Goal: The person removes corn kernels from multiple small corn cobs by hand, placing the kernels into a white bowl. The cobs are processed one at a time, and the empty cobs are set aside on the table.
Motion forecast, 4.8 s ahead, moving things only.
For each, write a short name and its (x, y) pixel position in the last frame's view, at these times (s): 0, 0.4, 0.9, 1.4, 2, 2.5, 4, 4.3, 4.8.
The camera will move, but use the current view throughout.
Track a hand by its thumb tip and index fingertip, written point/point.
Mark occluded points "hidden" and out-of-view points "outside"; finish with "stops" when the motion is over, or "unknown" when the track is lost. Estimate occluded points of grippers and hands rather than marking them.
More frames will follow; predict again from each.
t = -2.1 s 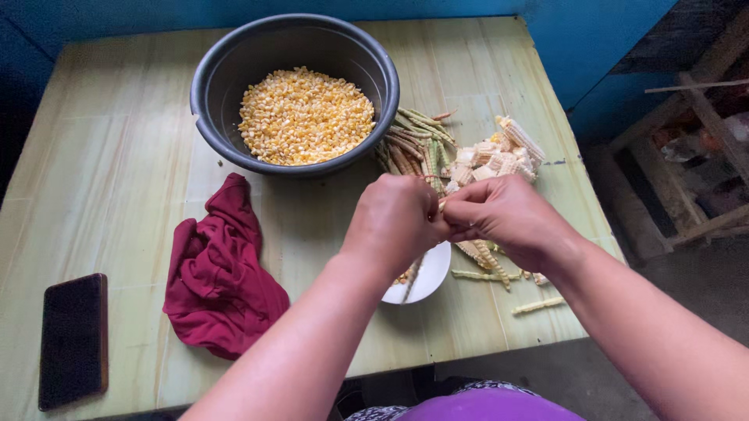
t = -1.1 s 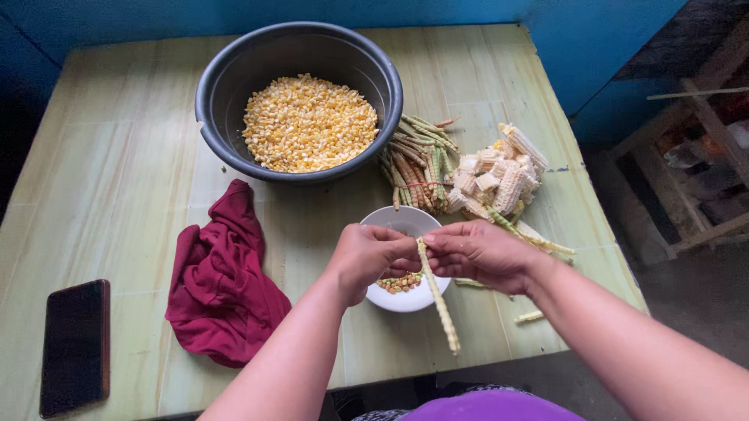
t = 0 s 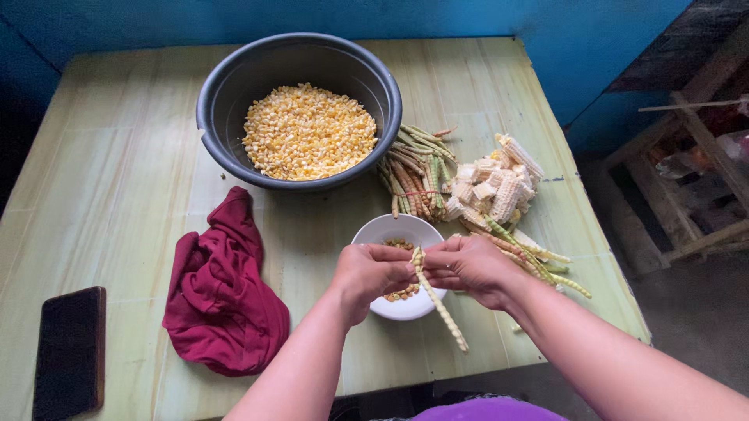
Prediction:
pale green bean pod: (437, 299) (414, 312) (421, 302) (417, 301) (423, 298) (416, 297) (417, 285) stops
left hand: (411, 269)/(413, 258) (403, 275)/(397, 271) (408, 280)/(402, 279) (404, 279)/(401, 281) (411, 283)/(402, 280) (403, 283)/(402, 279) (414, 281)/(410, 282) (407, 282)/(410, 279) (409, 284)/(411, 281)
right hand: (425, 255)/(422, 259) (413, 277)/(412, 280) (415, 274)/(415, 277) (417, 278)/(415, 281) (415, 276)/(416, 279) (418, 279)/(417, 285) (416, 275)/(417, 275) (421, 272)/(417, 272) (420, 273)/(415, 279)

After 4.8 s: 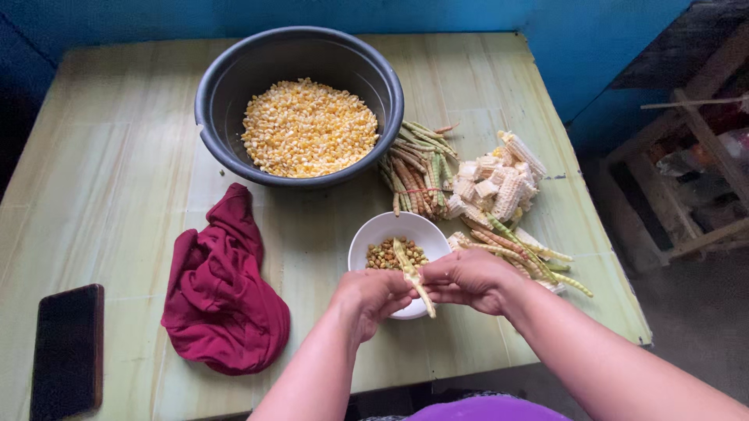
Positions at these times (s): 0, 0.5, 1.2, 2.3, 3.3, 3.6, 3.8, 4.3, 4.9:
right hand: (420, 271)/(416, 276) (418, 273)/(417, 276) (417, 282)/(420, 285) (415, 287)/(420, 292) (418, 277)/(422, 280) (422, 273)/(418, 273) (423, 273)/(420, 272) (419, 275)/(421, 273) (417, 282)/(419, 284)

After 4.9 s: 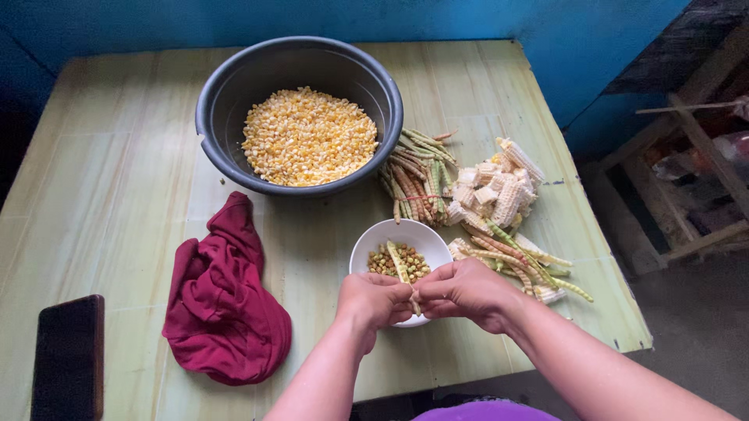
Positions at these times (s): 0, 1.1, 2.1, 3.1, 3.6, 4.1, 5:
pale green bean pod: (404, 276) (398, 279) (398, 281) (412, 289) (408, 305) (416, 307) (409, 327)
left hand: (410, 287)/(406, 289) (409, 298)/(407, 297) (409, 301)/(409, 300) (410, 290)/(420, 296) (400, 286)/(402, 290) (400, 274)/(401, 281) (415, 276)/(412, 279)
right hand: (417, 290)/(419, 293) (416, 297)/(415, 294) (418, 294)/(415, 296) (434, 311)/(426, 313) (434, 320)/(426, 324) (444, 324)/(435, 331) (423, 273)/(420, 278)

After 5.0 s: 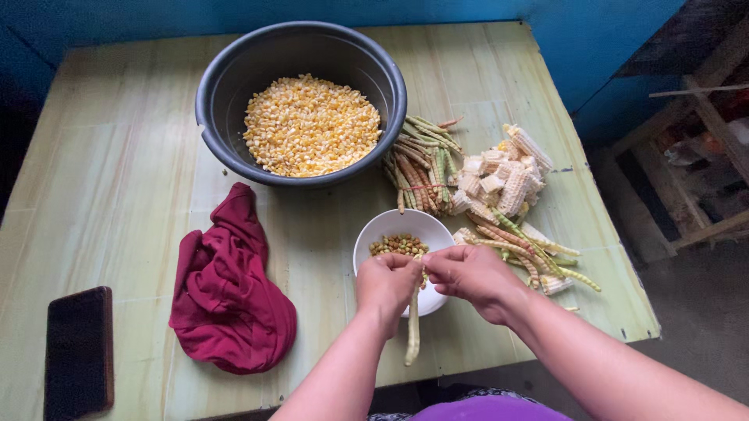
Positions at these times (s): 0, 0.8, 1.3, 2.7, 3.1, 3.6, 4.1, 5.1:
pale green bean pod: (414, 313) (401, 327) (401, 315) (491, 289) stops
reddish-brown bean pod: hidden hidden hidden (414, 139) (417, 146) (458, 176) (493, 162) (521, 159)
left hand: (420, 263)/(418, 267) (410, 264)/(408, 282) (399, 260)/(395, 270) (394, 236)/(401, 238) (401, 223)/(409, 226) (447, 158)/(453, 162) (499, 171)/(491, 162) (517, 165)/(522, 171)
right hand: (428, 260)/(425, 265) (417, 275)/(409, 268) (423, 256)/(424, 250) (426, 152)/(419, 130) (434, 147)/(431, 144) (489, 218)/(473, 215) (515, 163)/(497, 157) (551, 151)/(528, 149)

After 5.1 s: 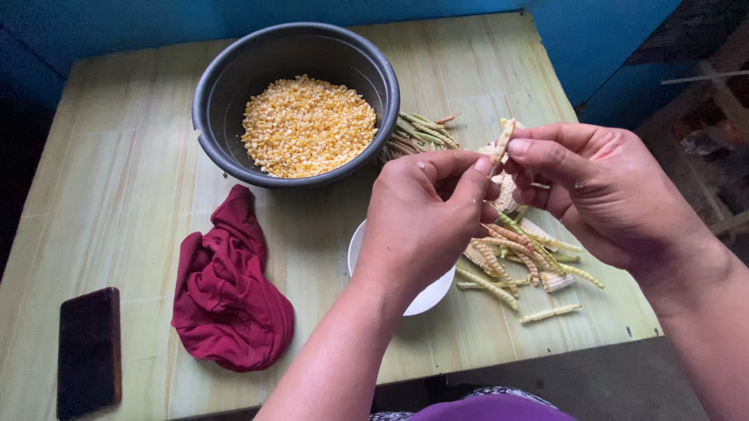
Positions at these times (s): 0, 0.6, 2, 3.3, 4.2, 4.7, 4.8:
reddish-brown bean pod: (497, 156) (503, 161) (503, 137) (466, 242) (422, 277) (408, 286) (407, 287)
left hand: (489, 162)/(499, 167) (495, 174)/(501, 174) (507, 146)/(495, 146) (453, 199)/(452, 201) (419, 259)/(404, 240) (412, 255)/(398, 244) (412, 256)/(396, 245)
right hand: (528, 147)/(508, 146) (523, 156)/(507, 159) (516, 142)/(506, 136) (475, 195)/(470, 211) (437, 249)/(422, 245) (415, 247)/(411, 265) (421, 240)/(411, 261)

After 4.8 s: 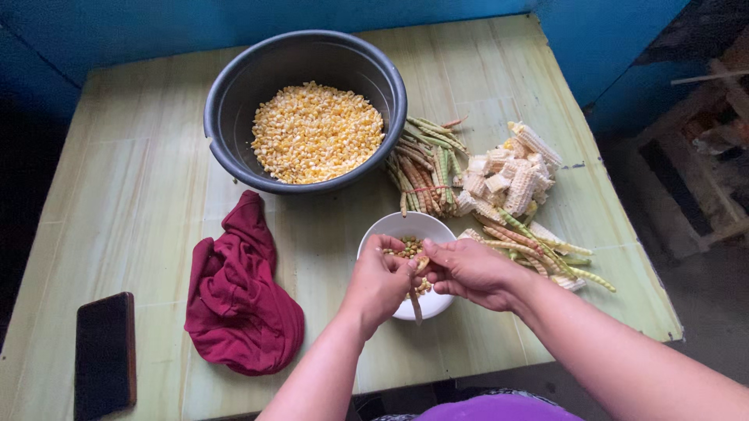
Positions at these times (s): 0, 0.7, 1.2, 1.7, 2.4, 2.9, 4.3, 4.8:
reddish-brown bean pod: (413, 290) (422, 271) (438, 229) (472, 196) (475, 201) (496, 214) hidden hidden
left hand: (418, 259)/(402, 249) (414, 237)/(405, 235) (427, 214)/(407, 191) (463, 200)/(458, 195) (464, 196)/(464, 184) (479, 194)/(484, 198) (501, 203)/(495, 199) (545, 203)/(533, 198)
right hand: (426, 243)/(416, 265) (425, 225)/(415, 246) (454, 229)/(441, 242) (490, 192)/(478, 203) (485, 203)/(473, 218) (520, 202)/(501, 213) (547, 213)/(534, 200) (539, 209)/(552, 186)

